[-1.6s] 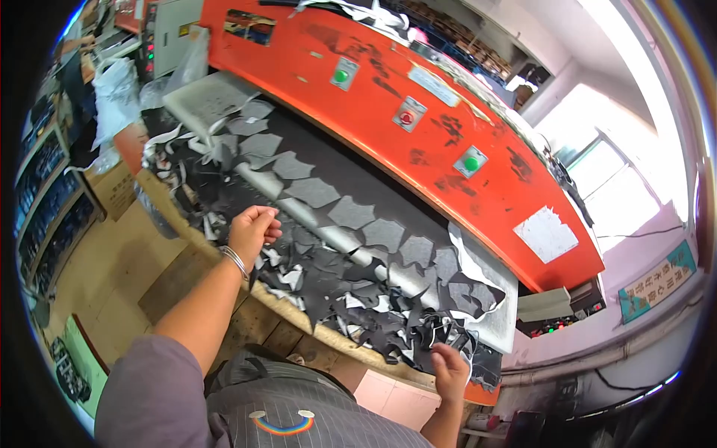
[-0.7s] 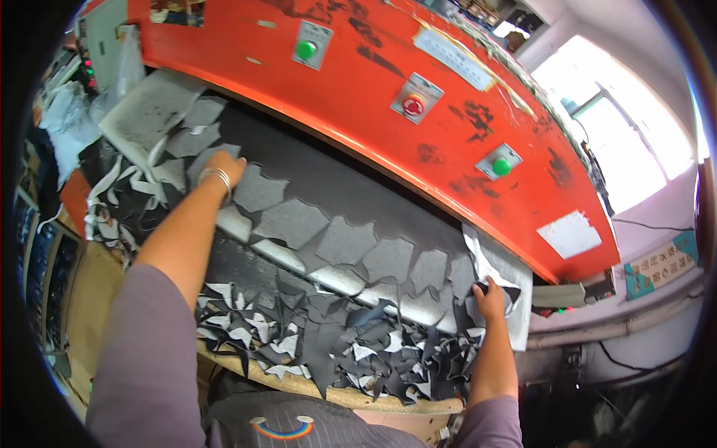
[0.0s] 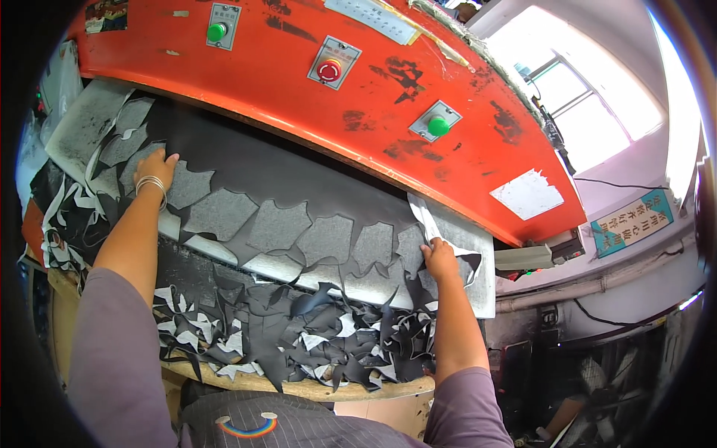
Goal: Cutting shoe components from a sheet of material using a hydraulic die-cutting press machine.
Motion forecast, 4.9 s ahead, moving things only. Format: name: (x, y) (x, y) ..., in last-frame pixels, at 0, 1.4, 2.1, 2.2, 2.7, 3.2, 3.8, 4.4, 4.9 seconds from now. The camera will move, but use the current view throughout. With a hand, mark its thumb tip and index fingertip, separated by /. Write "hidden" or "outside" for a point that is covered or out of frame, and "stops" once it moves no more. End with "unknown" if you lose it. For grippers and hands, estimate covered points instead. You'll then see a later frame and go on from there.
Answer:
metal cutting die: (410, 334) (410, 334) (427, 334) (432, 334) (408, 257) (390, 244) (392, 239) stops
large black material sheet: (294, 179) (317, 207) (294, 197) stops
left hand: (176, 156)/(165, 157) (294, 183)/(274, 154) (413, 307)/(419, 284) (413, 309)/(420, 284) (400, 328)/(405, 296) (390, 336)/(402, 305) (379, 266)/(379, 228) stops
right hand: (422, 247)/(434, 244) (440, 342)/(457, 324) (432, 355)/(443, 350) (438, 356)/(448, 352) (422, 283)/(434, 276) (396, 269)/(408, 256) (406, 270)/(413, 259) (410, 266)/(429, 220) (409, 269)/(430, 223)

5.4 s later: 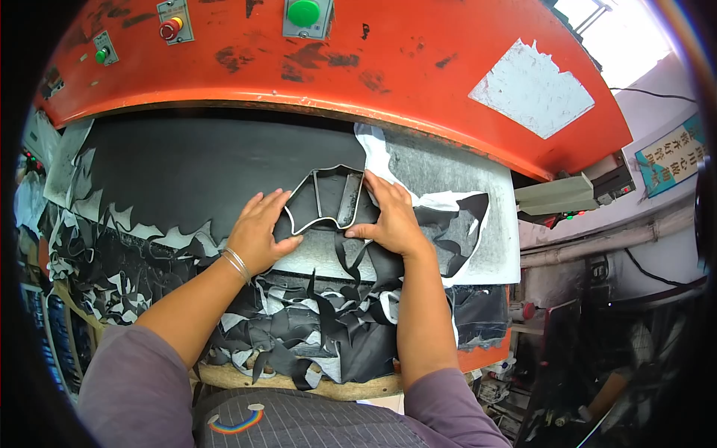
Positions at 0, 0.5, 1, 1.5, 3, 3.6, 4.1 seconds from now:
metal cutting die: (325, 198) (317, 197) (331, 204) (337, 212) (321, 198) (326, 201) (328, 207)
left hand: (295, 241)/(287, 193) (293, 239)/(281, 191) (275, 322)/(262, 277) (271, 377)/(259, 333) (298, 242)/(280, 186) (296, 245)/(281, 199) (284, 249)/(270, 199)
right hand: (349, 238)/(370, 171) (349, 233)/(368, 170) (358, 241)/(375, 176) (387, 272)/(403, 224) (339, 243)/(372, 169) (343, 244)/(372, 171) (342, 246)/(374, 178)

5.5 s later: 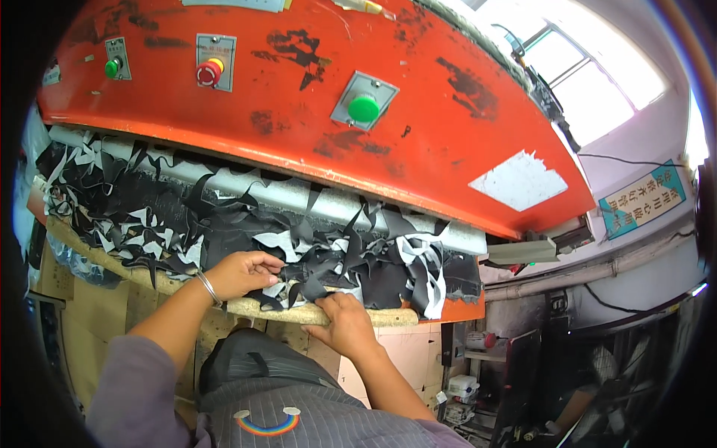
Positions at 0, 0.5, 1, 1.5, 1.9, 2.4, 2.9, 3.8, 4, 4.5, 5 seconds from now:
metal cutting die: (350, 174) (350, 174) (354, 174) (386, 188) (311, 158) (308, 160) (305, 156) stops
cut shoe piece, pale backing: hidden hidden hidden (347, 205) (350, 226) (354, 258) (340, 247) stops
left hand: (275, 277)/(282, 264) (271, 276)/(277, 265) (341, 152)/(335, 161) (340, 215)/(344, 213) (341, 235)/(344, 228) (326, 274)/(333, 253) (281, 184)/(273, 145) stops
right hand: (308, 326)/(320, 301) (314, 288)/(326, 262) (347, 176)/(360, 171) (372, 191)/(384, 178) (283, 173)/(307, 160) (302, 170)/(328, 132) (321, 189)/(339, 134) (311, 184)/(341, 137) stops

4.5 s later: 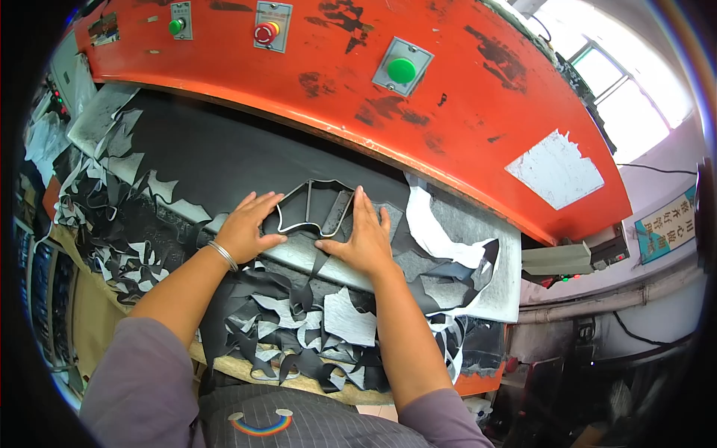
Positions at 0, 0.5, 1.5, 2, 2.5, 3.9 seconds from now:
metal cutting die: (315, 208) (317, 203) (276, 222) hidden hidden (295, 239)
sliding table with white cutting board: (291, 253) (290, 249) (266, 235) stops
left hand: (281, 241)/(280, 195) (282, 237)/(280, 191) (176, 151)/(180, 148) (107, 133)/(112, 157) (326, 350)/(341, 325) (314, 211)/(324, 219)
right hand: (321, 246)/(365, 189) (320, 246)/(365, 185) (380, 188)/(419, 164) (379, 222)/(400, 230) (288, 401)/(314, 377) (319, 252)/(332, 231)

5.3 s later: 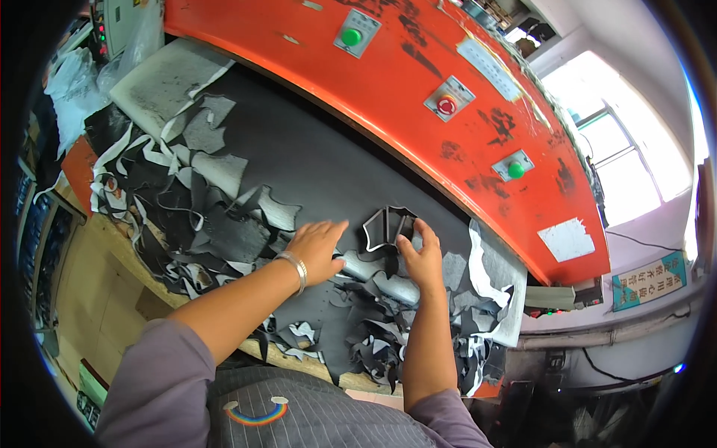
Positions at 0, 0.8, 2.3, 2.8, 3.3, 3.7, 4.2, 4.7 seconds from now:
metal cutting die: (390, 228) (375, 226) (396, 227) (399, 227) (397, 227) (394, 225) (396, 232) hidden
sliding table with white cutting board: (325, 252) (325, 252) (325, 252) (325, 252) (325, 252) (344, 260) (320, 244) (320, 244)
left hand: (343, 261)/(345, 222) (356, 241)/(356, 197) (361, 266)/(363, 235) (361, 267)/(362, 233) (362, 267)/(363, 234) (360, 268)/(361, 235) (332, 209)/(332, 195) (285, 97)/(259, 120)
right hand: (400, 242)/(418, 222) (375, 216)/(366, 203) (408, 241)/(421, 222) (412, 241)/(421, 214) (410, 241)/(420, 216) (407, 242)/(416, 217) (464, 235)/(473, 223) (581, 205)/(600, 204)

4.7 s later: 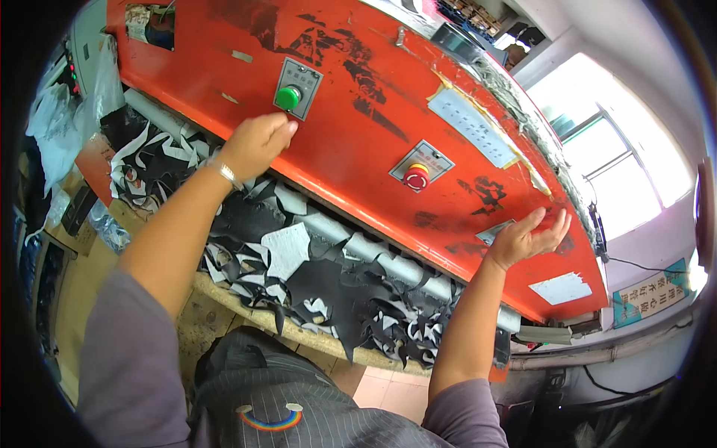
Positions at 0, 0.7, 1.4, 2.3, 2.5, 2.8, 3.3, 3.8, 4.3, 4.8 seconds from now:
metal cutting die: hidden hidden (386, 226) (355, 222) (348, 214) (347, 212) (354, 206) stops
cut shoe piece, black: (317, 282) (317, 282) (338, 279) (326, 292) stops
left hand: (295, 128)/(276, 144) (315, 336)/(304, 334) (358, 256)/(351, 253) (320, 268)/(313, 256) (318, 244)/(316, 231) (322, 228)/(321, 214) (323, 222)/(321, 213) (320, 219)/(319, 211) (312, 214)/(312, 207) (312, 211)/(313, 205)
right hand: (541, 213)/(561, 213) (338, 365)/(350, 345) (368, 219)/(400, 212) (350, 207)/(372, 203) (339, 199)/(366, 198) (359, 209)/(386, 186) (362, 228)/(383, 182) (363, 221)/(376, 180) (368, 213)/(373, 179) (371, 216)/(375, 185)

